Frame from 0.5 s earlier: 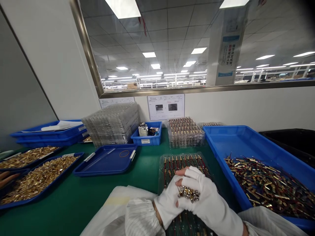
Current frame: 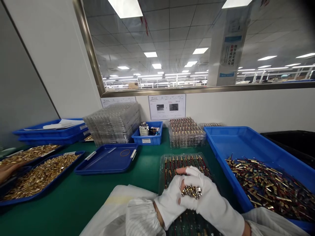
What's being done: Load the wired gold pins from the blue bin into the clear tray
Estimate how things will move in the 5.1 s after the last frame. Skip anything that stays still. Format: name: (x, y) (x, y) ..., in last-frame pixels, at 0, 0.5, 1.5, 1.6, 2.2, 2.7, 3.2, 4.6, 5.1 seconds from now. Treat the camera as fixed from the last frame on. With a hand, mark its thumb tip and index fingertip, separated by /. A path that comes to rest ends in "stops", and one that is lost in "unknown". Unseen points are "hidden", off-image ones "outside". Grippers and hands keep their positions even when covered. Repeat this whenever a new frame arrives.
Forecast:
bunch of wired gold pins: (191, 191) (192, 190) (188, 173) (187, 172) (193, 178) (196, 183) (195, 185) (184, 164) (186, 165)
left hand: (194, 195)/(196, 193) (195, 192)/(203, 190) (197, 181)/(202, 185) (197, 181)/(203, 185) (203, 193)/(208, 194) (204, 199)/(210, 198) (205, 200)/(209, 199) (190, 168)/(185, 173) (193, 170)/(188, 172)
right hand: (182, 199)/(180, 193) (184, 195)/(181, 192) (201, 165)/(189, 157) (210, 159)/(190, 157) (204, 161)/(190, 158) (200, 168)/(191, 161) (196, 168)/(190, 162) (193, 171)/(191, 158) (199, 168)/(198, 166)

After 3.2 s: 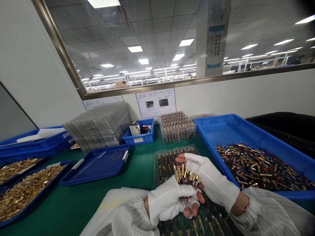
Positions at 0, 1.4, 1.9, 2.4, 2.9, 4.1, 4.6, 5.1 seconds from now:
bunch of wired gold pins: (186, 178) (174, 160) (176, 160) (161, 152) (165, 152) (182, 169) (172, 159) (174, 162)
left hand: (196, 191)/(200, 189) (181, 162)/(177, 168) (184, 164)/(179, 166) (171, 154)/(170, 157) (173, 155)/(173, 159) (192, 172)/(187, 180) (183, 162)/(183, 169) (184, 163)/(183, 170)
right hand: (185, 161)/(180, 156) (182, 165)/(181, 152) (188, 161)/(188, 159) (193, 185)/(185, 187) (189, 193)/(189, 194) (193, 170)/(190, 167) (214, 168)/(206, 165) (219, 200)/(208, 199)

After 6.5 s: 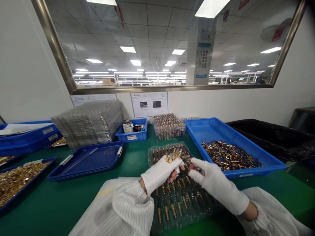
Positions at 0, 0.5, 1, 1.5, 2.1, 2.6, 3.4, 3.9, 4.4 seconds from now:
bunch of wired gold pins: (174, 156) (178, 164) (168, 151) (171, 150) (172, 155) (175, 157) (157, 145) (158, 145) (160, 146)
left hand: (181, 159)/(184, 169) (186, 171)/(183, 179) (175, 155)/(171, 158) (174, 154)/(174, 159) (179, 158)/(175, 163) (180, 160)/(179, 164) (164, 148)/(162, 151) (164, 147)/(165, 150) (167, 144)/(165, 154)
right hand: (191, 171)/(187, 165) (190, 167)/(193, 174) (207, 173)/(206, 178) (208, 179)/(202, 177) (177, 155)/(174, 149) (179, 157)/(177, 152) (180, 176)/(173, 176) (176, 215)/(172, 226) (174, 193)/(169, 183)

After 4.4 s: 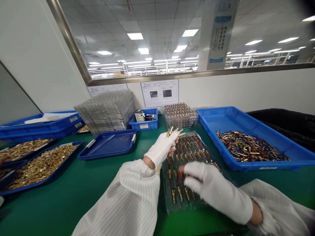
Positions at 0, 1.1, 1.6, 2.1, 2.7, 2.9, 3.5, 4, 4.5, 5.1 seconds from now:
bunch of wired gold pins: (172, 132) (185, 146) (175, 139) (182, 137) (195, 153) (205, 151) hidden hidden hidden hidden
left hand: (179, 131)/(177, 141) (193, 150)/(190, 157) (183, 141)/(180, 143) (187, 140)/(187, 145) (199, 158)/(191, 167) (199, 157)/(197, 167) (204, 160)/(205, 163) (207, 170)/(213, 161) (209, 181)/(213, 162) (208, 179)/(214, 162)
right hand: (187, 177)/(182, 168) (199, 145)/(196, 145) (206, 189)/(193, 188) (207, 176)/(200, 169) (198, 152)/(196, 154) (211, 151)/(210, 153) (221, 193)/(212, 191) (220, 201)/(209, 188) (264, 149)/(257, 129) (240, 153)/(225, 136)

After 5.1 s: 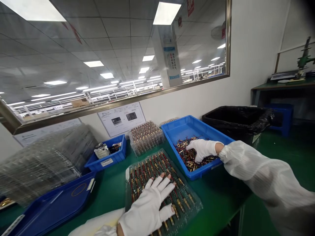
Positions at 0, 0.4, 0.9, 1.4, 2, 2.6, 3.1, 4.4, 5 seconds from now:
bunch of wired gold pins: hidden hidden hidden (193, 152) (194, 147) (193, 152) (193, 144) (189, 145) (194, 139)
left hand: (171, 209)/(175, 184) (171, 208)/(176, 184) (171, 185)/(171, 161) (187, 174)/(188, 147) (191, 147)/(191, 146) (193, 160)/(188, 152) (186, 152)/(188, 145) (189, 146)/(190, 141) (202, 144)/(201, 139)
right hand: (198, 162)/(186, 149) (194, 154)/(187, 150) (213, 159)/(198, 138) (203, 164)/(188, 146) (202, 151)/(191, 146) (199, 152)/(192, 150) (199, 152)/(191, 137) (189, 151)/(187, 151) (196, 133)/(192, 131)

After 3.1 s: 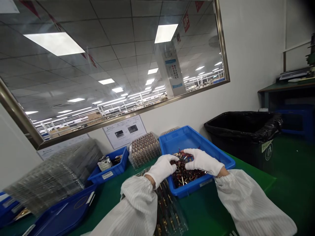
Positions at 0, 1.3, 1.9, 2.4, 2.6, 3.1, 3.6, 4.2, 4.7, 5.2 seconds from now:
bunch of wired gold pins: (183, 159) (179, 159) (184, 154) (184, 150) (181, 145) (184, 153) (182, 152) (182, 152) (185, 154) (182, 155)
left hand: (175, 168)/(179, 160) (177, 162)/(179, 155) (191, 159)/(191, 153) (186, 142)/(183, 140) (186, 145)/(185, 143) (183, 143)/(183, 140) (176, 134)/(181, 133) (175, 138)/(179, 133) (167, 136)/(170, 131) (179, 142)/(181, 136)
right hand: (188, 168)/(182, 151) (179, 166)/(178, 166) (185, 147)/(182, 145) (181, 149)/(180, 141) (182, 153)/(182, 147) (176, 161)/(178, 146) (185, 146)/(184, 150) (183, 146)/(181, 150) (186, 147)/(184, 150) unknown

